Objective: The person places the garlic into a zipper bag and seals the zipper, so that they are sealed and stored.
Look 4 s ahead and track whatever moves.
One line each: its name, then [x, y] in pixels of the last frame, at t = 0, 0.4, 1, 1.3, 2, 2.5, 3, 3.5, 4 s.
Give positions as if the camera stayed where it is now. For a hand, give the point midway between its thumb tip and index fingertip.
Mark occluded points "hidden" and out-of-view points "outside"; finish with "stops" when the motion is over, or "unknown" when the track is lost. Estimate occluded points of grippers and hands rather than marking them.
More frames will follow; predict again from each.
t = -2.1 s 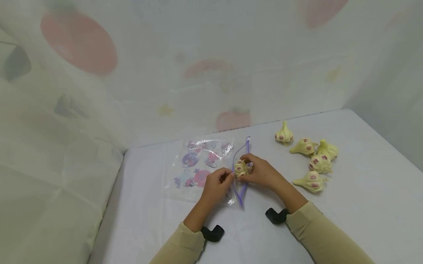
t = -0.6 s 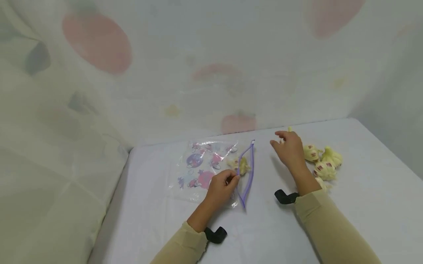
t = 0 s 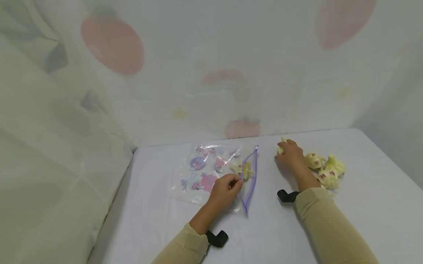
garlic bulb with purple marks: [283, 148] [279, 155] [281, 158] [281, 151] [282, 148] [284, 147] [267, 160] [258, 166] [252, 169]
right hand: [274, 150] [272, 160] [271, 161] [271, 150] [276, 148] [281, 144] [262, 156] [250, 165] [247, 172]

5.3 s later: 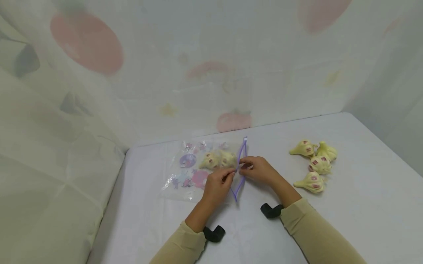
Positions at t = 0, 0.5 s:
right hand: [235, 168] [247, 154]

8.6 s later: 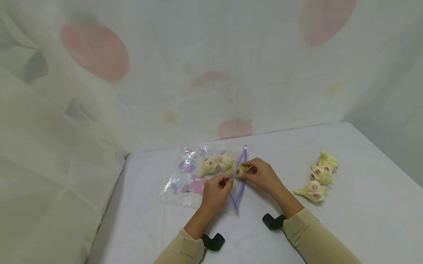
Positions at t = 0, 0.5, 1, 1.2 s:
garlic bulb with purple marks: [242, 171] [239, 172] [229, 173] [229, 173]

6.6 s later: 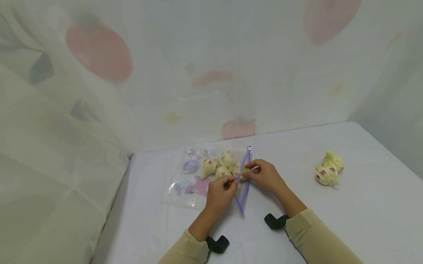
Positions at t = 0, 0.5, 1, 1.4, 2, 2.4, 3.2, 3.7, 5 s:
garlic bulb with purple marks: [241, 171] [236, 171] [230, 171] stops
garlic bulb with purple marks: [327, 175] [327, 175] [327, 175] [327, 175] [327, 175] [326, 175] [297, 173] [287, 172] [272, 170]
right hand: [242, 172] [241, 173] [237, 177] [253, 164] [311, 153] [316, 166] [287, 171] [277, 173] [267, 170]

